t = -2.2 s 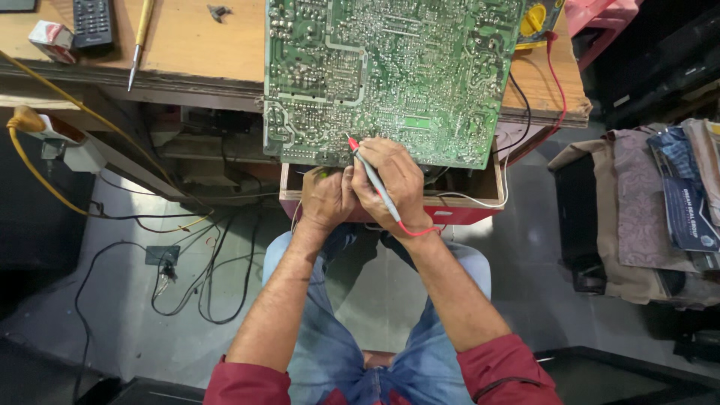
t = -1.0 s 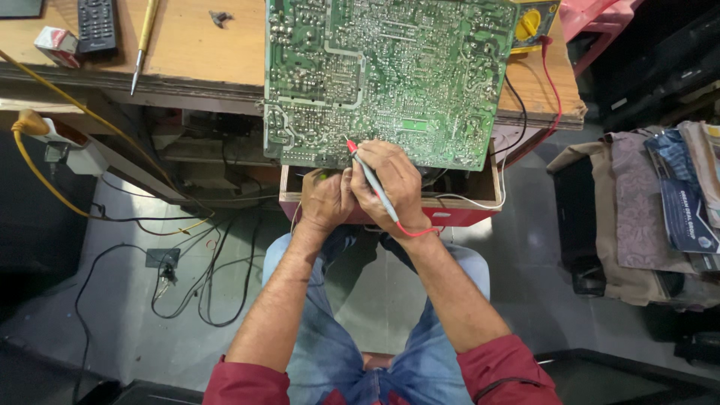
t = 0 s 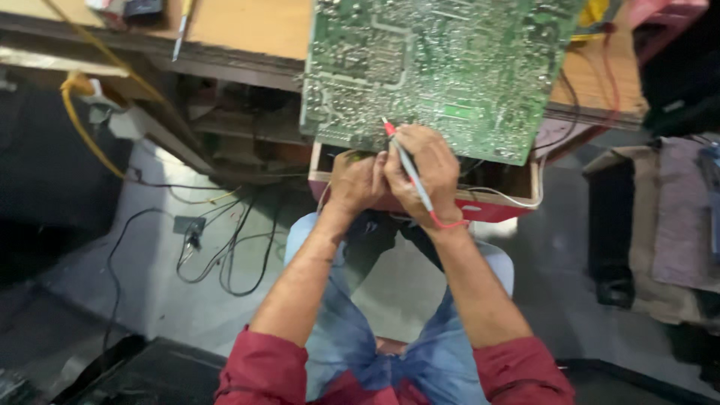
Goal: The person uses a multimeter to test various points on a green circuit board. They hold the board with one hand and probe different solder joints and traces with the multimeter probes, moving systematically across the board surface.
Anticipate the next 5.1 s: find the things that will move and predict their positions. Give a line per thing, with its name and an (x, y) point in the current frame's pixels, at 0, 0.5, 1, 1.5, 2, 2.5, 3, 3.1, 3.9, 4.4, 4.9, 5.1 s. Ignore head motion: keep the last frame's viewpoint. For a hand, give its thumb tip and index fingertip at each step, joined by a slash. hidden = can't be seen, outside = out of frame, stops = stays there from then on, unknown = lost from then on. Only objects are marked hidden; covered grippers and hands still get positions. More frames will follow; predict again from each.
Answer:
left hand: (387, 152)/(385, 164) (387, 148)/(383, 159) (385, 147)/(381, 160) (386, 156)/(378, 172) (380, 158)/(375, 174) (378, 158)/(376, 170) (380, 162)/(374, 176) (380, 161)/(374, 175) (385, 156)/(383, 166) stops

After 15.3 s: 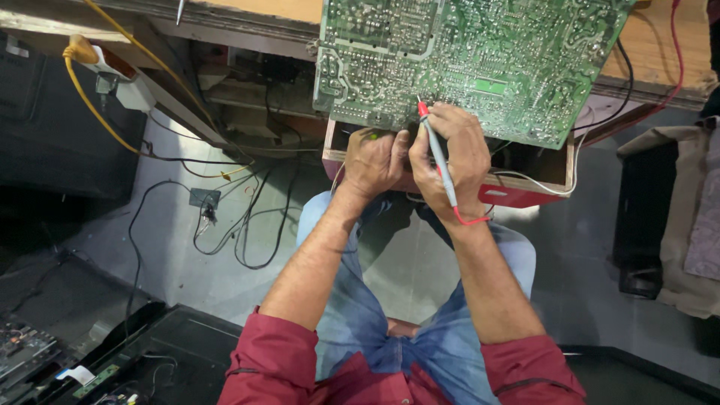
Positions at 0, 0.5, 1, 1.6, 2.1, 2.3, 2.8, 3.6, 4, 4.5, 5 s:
grey and red multimeter probe: (439, 155) (426, 187) (447, 171) (448, 163) (446, 160) (448, 159) (447, 160) (454, 164) stops
right hand: (422, 126)/(431, 118) (409, 158)/(415, 147) (432, 141)/(440, 133) (431, 135)/(440, 127) (428, 132)/(440, 123) (431, 131)/(442, 123) (430, 133)/(441, 124) (438, 138)/(448, 128) stops

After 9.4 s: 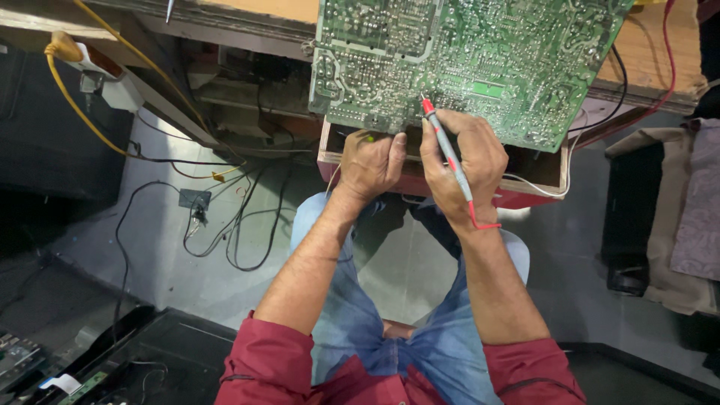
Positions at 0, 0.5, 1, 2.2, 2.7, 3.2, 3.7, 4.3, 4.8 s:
grey and red multimeter probe: (448, 150) (447, 150) (446, 151) (450, 208) (446, 208) (470, 205) (489, 185) (477, 171) (476, 166)
left hand: (405, 136)/(394, 153) (403, 136)/(394, 152) (400, 136)/(391, 152) (391, 140)/(393, 143) (386, 139)/(383, 151) (386, 140)/(380, 157) (386, 141)/(379, 158) (386, 140)/(387, 147) (389, 142)/(385, 153)
right hand: (426, 124)/(439, 115) (424, 124)/(436, 115) (425, 127)/(436, 117) (435, 183)/(449, 176) (432, 182)/(445, 177) (457, 179)/(469, 173) (478, 158)/(495, 154) (463, 143)/(479, 135) (459, 140)/(470, 132)

